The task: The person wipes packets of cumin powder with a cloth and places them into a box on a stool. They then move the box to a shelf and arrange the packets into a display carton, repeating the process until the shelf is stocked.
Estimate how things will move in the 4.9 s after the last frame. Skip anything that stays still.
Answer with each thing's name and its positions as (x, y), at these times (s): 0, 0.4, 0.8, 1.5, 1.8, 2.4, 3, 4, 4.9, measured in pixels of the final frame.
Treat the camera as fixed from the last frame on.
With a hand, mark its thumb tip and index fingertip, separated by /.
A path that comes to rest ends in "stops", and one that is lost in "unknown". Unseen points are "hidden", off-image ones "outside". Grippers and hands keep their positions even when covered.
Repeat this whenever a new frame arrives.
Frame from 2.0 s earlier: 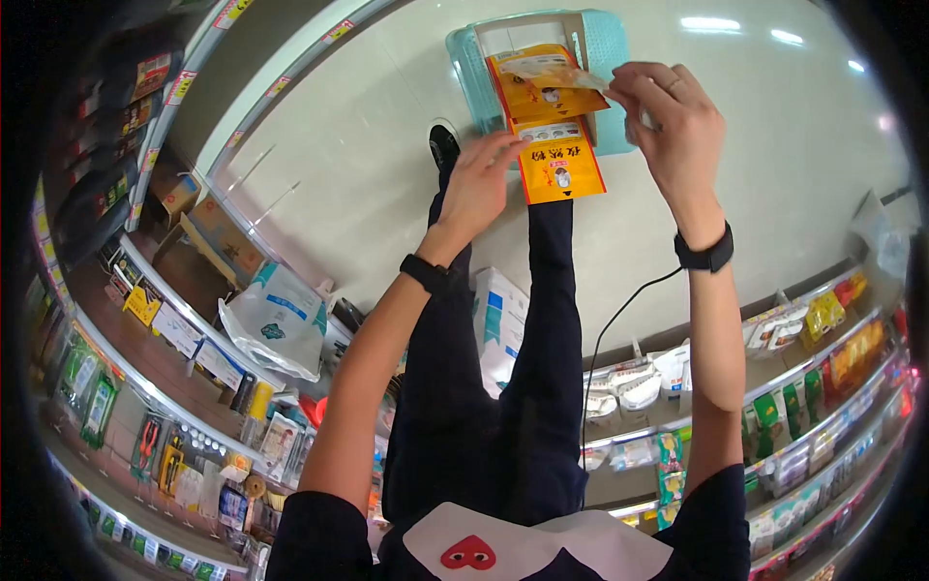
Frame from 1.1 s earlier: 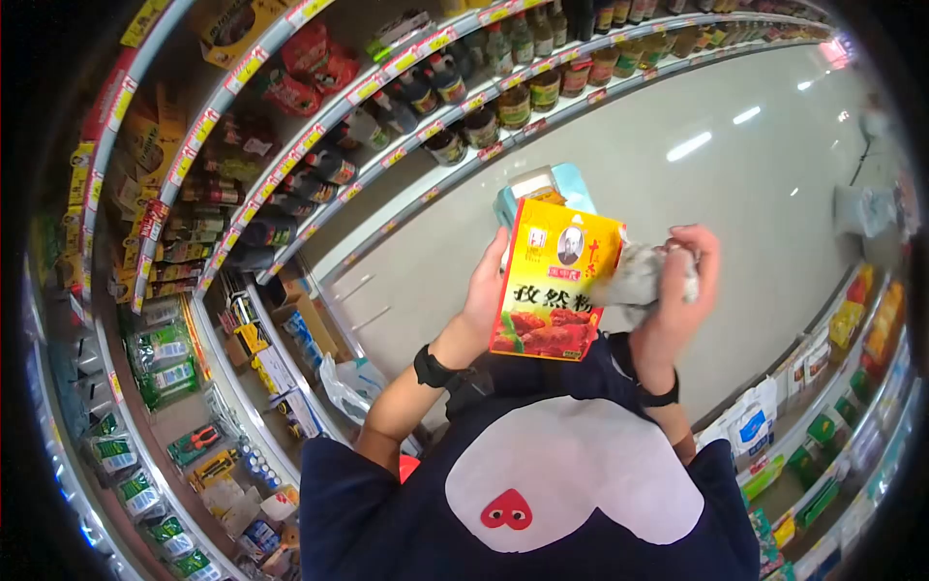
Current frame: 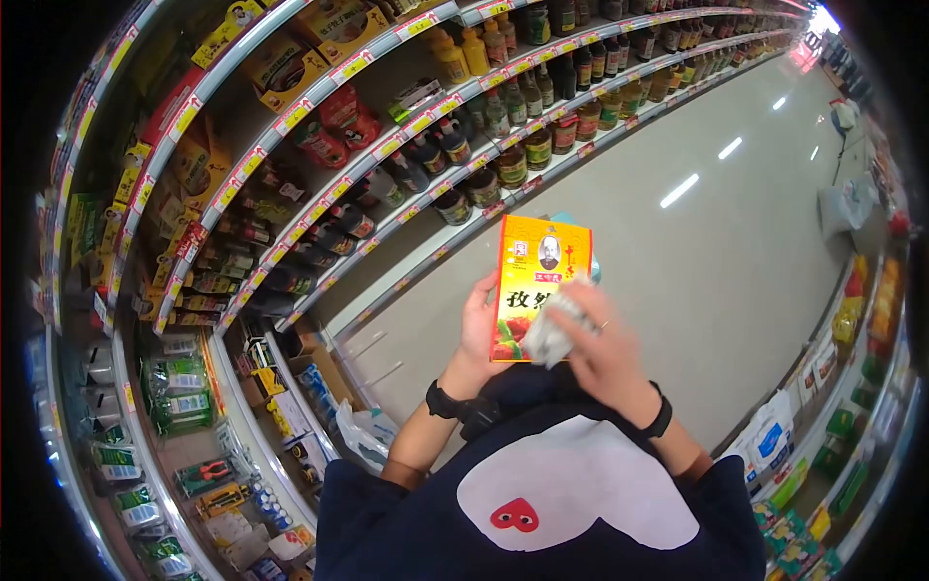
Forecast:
yellow cumin powder packet: (541, 289) (570, 288) (546, 262) (565, 296) (559, 267) (566, 287) (572, 277) (568, 260) (574, 294)
grey-white wiping cloth: (559, 327) (534, 295) (564, 317) (563, 253) (554, 337) (602, 250) (582, 275) (543, 325) (605, 255)
left hand: (496, 266)/(558, 258) (512, 278)/(552, 266) (502, 246)/(547, 233) (518, 256)/(578, 255) (493, 238)/(563, 242) (525, 272)/(567, 269) (521, 251)/(576, 256) (516, 237)/(579, 241) (542, 262)/(579, 265)
right hand: (570, 352)/(544, 323) (562, 314)/(541, 271) (591, 334)/(572, 305) (583, 284)/(575, 242) (574, 357)/(556, 332) (612, 275)/(611, 237) (590, 307)/(582, 270) (560, 352)/(543, 323) (607, 286)/(608, 249)

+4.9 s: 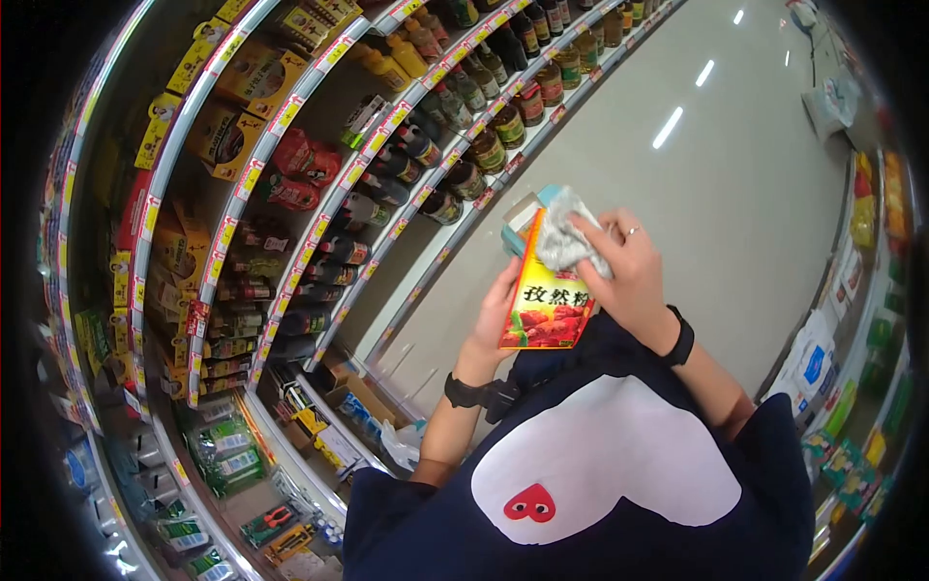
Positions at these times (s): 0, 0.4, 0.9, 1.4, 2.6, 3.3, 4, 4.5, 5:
yellow cumin powder packet: (553, 283) (537, 277) (515, 294) (452, 311) (426, 340) (424, 358) (428, 343) (441, 314) (542, 272)
grey-white wiping cloth: (570, 237) (570, 231) (522, 255) (511, 270) (409, 369) (414, 333) (427, 321) (502, 329) (576, 306)
left hand: (510, 259)/(552, 251) (487, 267)/(526, 246) (494, 291)/(522, 259) (447, 313)/(460, 288) (395, 322)/(423, 308) (396, 331)/(422, 314) (406, 315)/(436, 302) (446, 310)/(473, 302) (551, 279)/(554, 266)
right hand: (582, 269)/(571, 230) (587, 262)/(579, 226) (524, 282)/(524, 238) (493, 293)/(491, 284) (441, 383)/(416, 379) (438, 351)/(413, 348) (447, 329)/(423, 324) (500, 315)/(503, 309) (564, 287)/(576, 288)

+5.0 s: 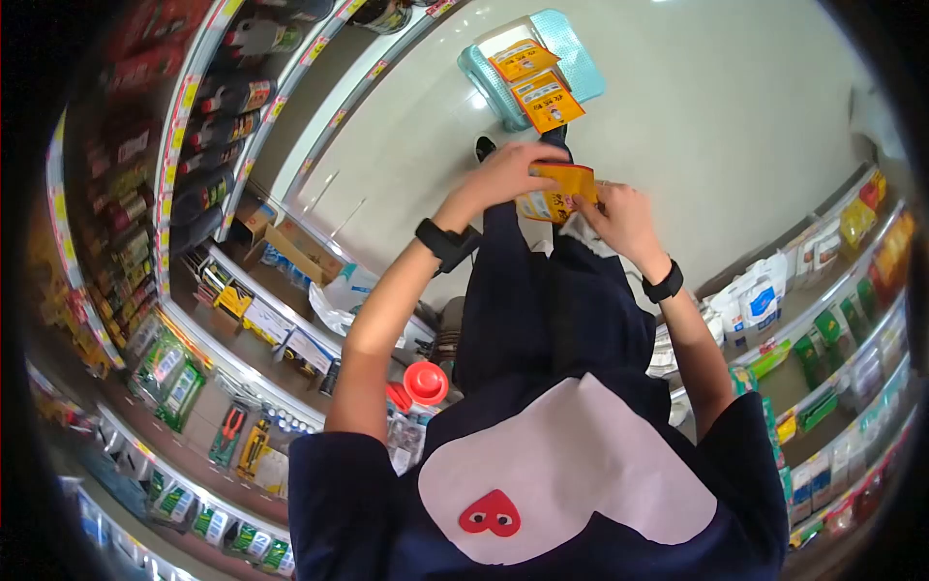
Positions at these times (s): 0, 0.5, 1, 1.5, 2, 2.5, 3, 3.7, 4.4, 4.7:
yellow cumin powder packet: (559, 192) (584, 96) (580, 108) (573, 89) (570, 97) (570, 97) (570, 97) hidden hidden hidden
yellow cumin powder packet: (523, 60) (523, 60) (523, 60) (519, 52) (528, 55) (572, 118) (497, 173) (518, 209) (566, 194) (561, 270)
grey-white wiping cloth: (585, 232) (581, 154) (567, 164) (552, 142) (580, 164) (600, 152) (560, 316) (592, 419) (537, 489) (654, 472)
left hand: (555, 180)/(562, 157) (500, 150)/(497, 147) (530, 101)/(524, 62) (527, 78)/(526, 71) (520, 60)/(517, 62) (558, 109)/(558, 100) (420, 269)/(462, 171) (420, 325)/(534, 229) (428, 360)/(585, 273) (428, 442)/(611, 357)
right hand: (574, 201)/(590, 202) (587, 115)/(582, 122) (579, 133)/(574, 148) (566, 121)/(560, 133) (593, 145)/(584, 149) (607, 133)/(613, 113) (560, 262)/(544, 245) (547, 432)/(585, 444) (567, 464)/(562, 511) (643, 445)/(713, 493)

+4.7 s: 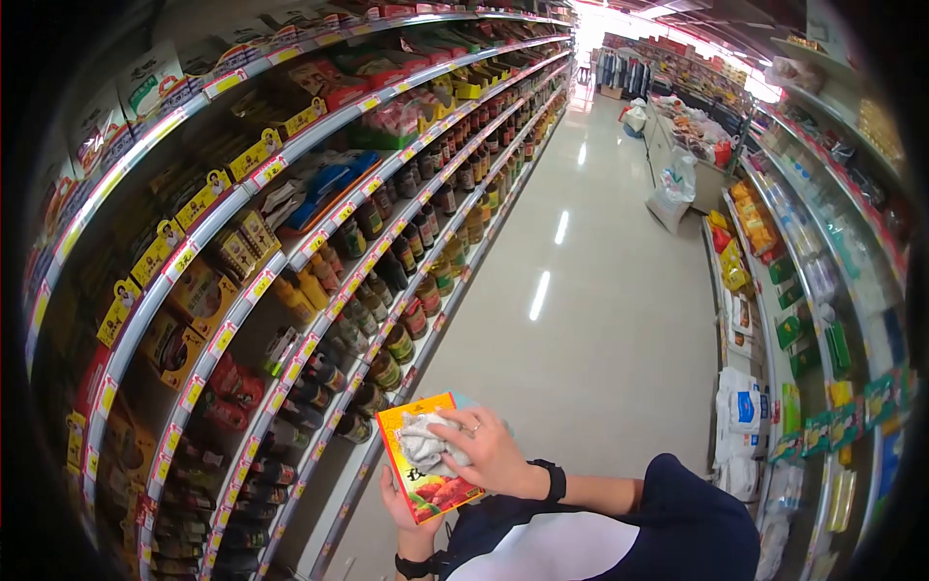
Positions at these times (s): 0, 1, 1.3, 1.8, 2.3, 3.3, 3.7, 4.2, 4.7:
yellow cumin powder packet: (431, 458) (459, 470) (436, 449) (452, 464) (454, 468) (445, 456) (445, 469) (436, 463) (437, 449)
grey-white wiping cloth: (428, 442) (447, 429) (441, 492) (445, 433) (452, 417) (432, 472) (446, 423) (440, 428) (422, 483)
left hand: (381, 465)/(412, 435) (405, 462)/(444, 442) (381, 453)/(424, 428) (410, 462)/(438, 439) (410, 462)/(439, 441) (388, 457)/(426, 433) (393, 456)/(433, 432) (380, 458)/(422, 433) (379, 453)/(419, 429)
right hand: (447, 456)/(431, 427) (457, 440)/(452, 406) (459, 497)/(434, 479) (455, 448)/(443, 411) (458, 443)/(445, 403) (454, 492)/(428, 470) (454, 445)/(445, 406) (464, 456)/(434, 432) (458, 501)/(418, 491)

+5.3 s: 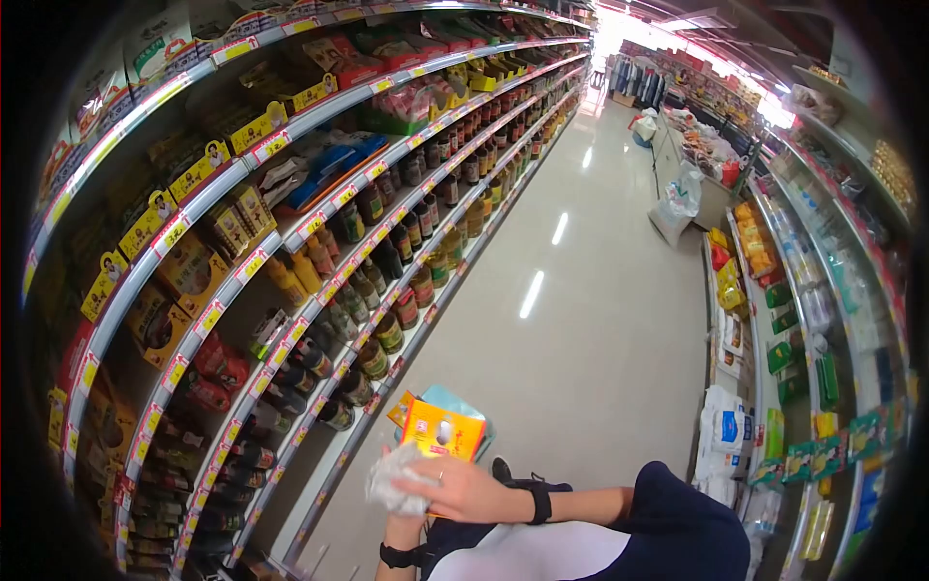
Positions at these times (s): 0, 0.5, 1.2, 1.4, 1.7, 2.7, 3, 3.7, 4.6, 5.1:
yellow cumin powder packet: (438, 447) (436, 472) (419, 464) (433, 479) (425, 454) (400, 470) (436, 483) (436, 480) (419, 471) (412, 452)
grey-white wiping cloth: (398, 479) (430, 414) (431, 443) (423, 427) (398, 502) (417, 461) (398, 459) (396, 466) (415, 459) (401, 503)
left hand: (379, 456)/(411, 438) (391, 452)/(431, 439) (365, 450)/(405, 429) (387, 454)/(426, 439) (368, 456)/(406, 435) (344, 465)/(383, 438) (380, 472)/(406, 449) (379, 471)/(407, 447) (360, 464)/(402, 440) (358, 457)/(405, 435)
right hand: (429, 501)/(396, 481) (452, 442)/(439, 404) (451, 468)/(432, 436) (446, 456)/(429, 419) (433, 520)/(396, 508) (444, 483)/(413, 460) (429, 483)/(397, 457) (430, 484)/(403, 456) (441, 474)/(415, 452) (436, 518)/(400, 503)

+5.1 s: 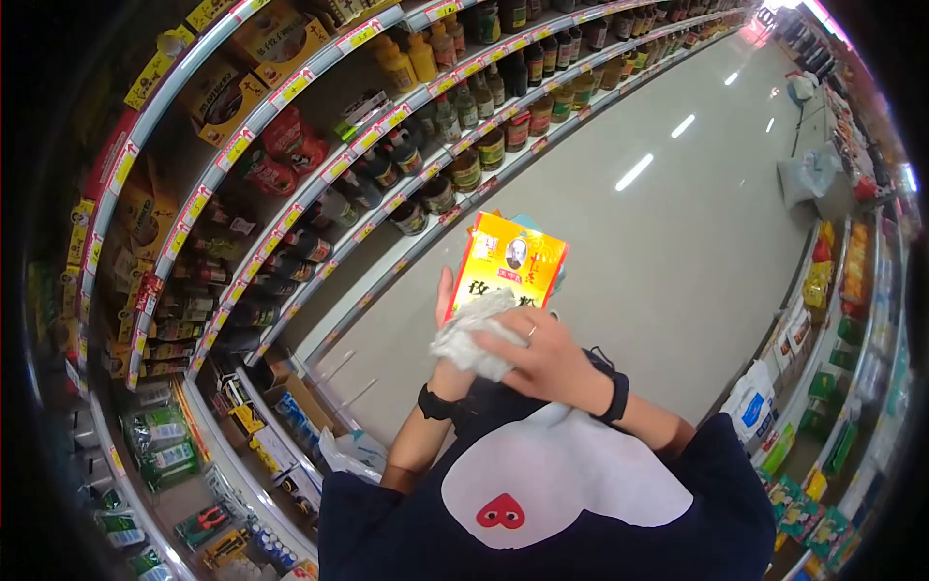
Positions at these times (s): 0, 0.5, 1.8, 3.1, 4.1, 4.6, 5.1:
yellow cumin powder packet: (505, 276) (493, 274) (523, 298) (529, 265) hidden hidden hidden
yellow cumin powder packet: (493, 224) (493, 224) (493, 224) (510, 225) (464, 270) (464, 303) (502, 316)
grey-white wiping cloth: (476, 337) (506, 336) (559, 286) (594, 316) (576, 287) (503, 257) (517, 254)
left hand: (440, 264)/(507, 253) (451, 258)/(497, 242) (522, 300)/(523, 294) (501, 242)/(503, 239) (426, 299)/(464, 236) (409, 287)/(469, 254) (462, 290)/(504, 268)
right hand: (507, 368)/(477, 337) (523, 362)/(507, 330) (557, 290)/(558, 269) (589, 310)/(593, 317) (565, 267)/(555, 253) (512, 276)/(513, 208) (515, 293)/(506, 233)

